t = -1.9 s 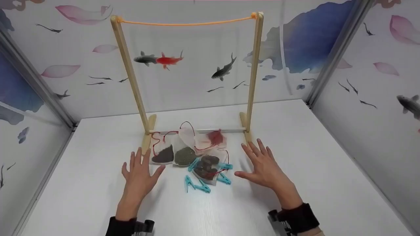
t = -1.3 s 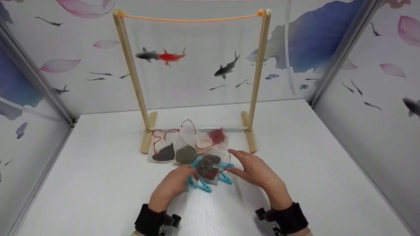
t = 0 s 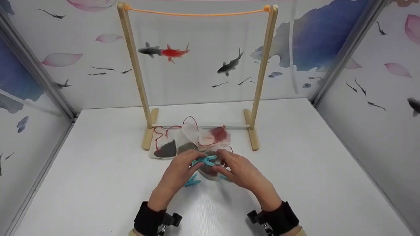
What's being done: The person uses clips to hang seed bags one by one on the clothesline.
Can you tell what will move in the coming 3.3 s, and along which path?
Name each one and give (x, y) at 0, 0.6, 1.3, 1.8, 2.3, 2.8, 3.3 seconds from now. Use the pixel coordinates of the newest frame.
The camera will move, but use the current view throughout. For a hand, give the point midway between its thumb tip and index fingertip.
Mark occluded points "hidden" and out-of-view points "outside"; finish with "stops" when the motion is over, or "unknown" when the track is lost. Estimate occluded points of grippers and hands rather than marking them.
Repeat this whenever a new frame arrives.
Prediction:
mesh bag of large brown seeds: (210, 168) (210, 168) (214, 157) (216, 153) (205, 156) (208, 137) (211, 119)
blue clip: (206, 161) (214, 160) (240, 140) (239, 140) (235, 132) (241, 113) (244, 69)
left hand: (209, 161) (215, 161) (224, 171) (223, 160) (220, 153) (206, 135) (214, 112)
right hand: (217, 163) (224, 165) (250, 147) (247, 145) (244, 135) (249, 115) (253, 74)

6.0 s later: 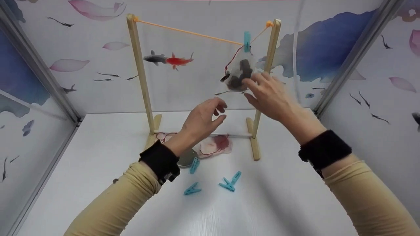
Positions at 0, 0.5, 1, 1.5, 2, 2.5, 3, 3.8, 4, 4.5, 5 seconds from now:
blue clip: (192, 190) (192, 190) (195, 189) (194, 181) (205, 177) (209, 177) (208, 177) (216, 168) (226, 160) (232, 155) (236, 153)
left hand: (228, 113) (212, 176) (194, 188) (196, 182) (209, 178) (212, 178) (213, 177) (211, 164) (208, 159) (210, 151) (213, 135)
right hand: (247, 92) (227, 183) (218, 196) (218, 187) (214, 182) (219, 183) (219, 179) (226, 172) (235, 165) (242, 161) (244, 158)

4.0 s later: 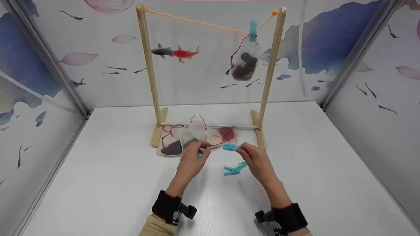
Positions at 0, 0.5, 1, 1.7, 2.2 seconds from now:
mesh bag of red seeds: (225, 134) (224, 135) (220, 132) (213, 96) (214, 75)
blue clip: (232, 147) (238, 143) (242, 141) (237, 67) (242, 27)
left hand: (214, 148) (215, 141) (219, 125) (219, 82) (219, 48)
right hand: (241, 153) (248, 150) (249, 147) (250, 76) (251, 35)

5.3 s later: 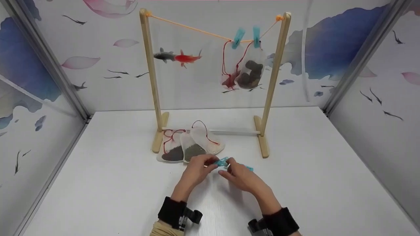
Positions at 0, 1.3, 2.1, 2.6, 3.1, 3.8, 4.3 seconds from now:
mesh bag of green seeds: (193, 149) (195, 151) (200, 156) (189, 148) (195, 148) (194, 111) (197, 73)
blue clip: (222, 163) (225, 158) (224, 158) (229, 152) (234, 141) (223, 69) (222, 35)
left hand: (221, 163) (207, 151) (197, 152) (192, 140) (195, 136) (200, 94) (202, 53)
right hand: (225, 169) (233, 162) (233, 162) (237, 156) (243, 146) (233, 72) (232, 38)

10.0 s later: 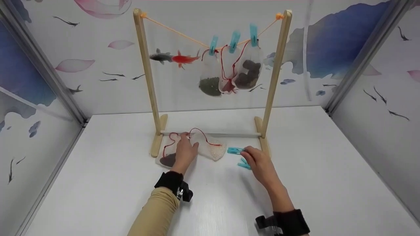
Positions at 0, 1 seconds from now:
mesh bag of pale seeds: (211, 149) (193, 112)
blue clip: (235, 151) (216, 74)
left hand: (196, 138) (195, 94)
right hand: (244, 154) (225, 81)

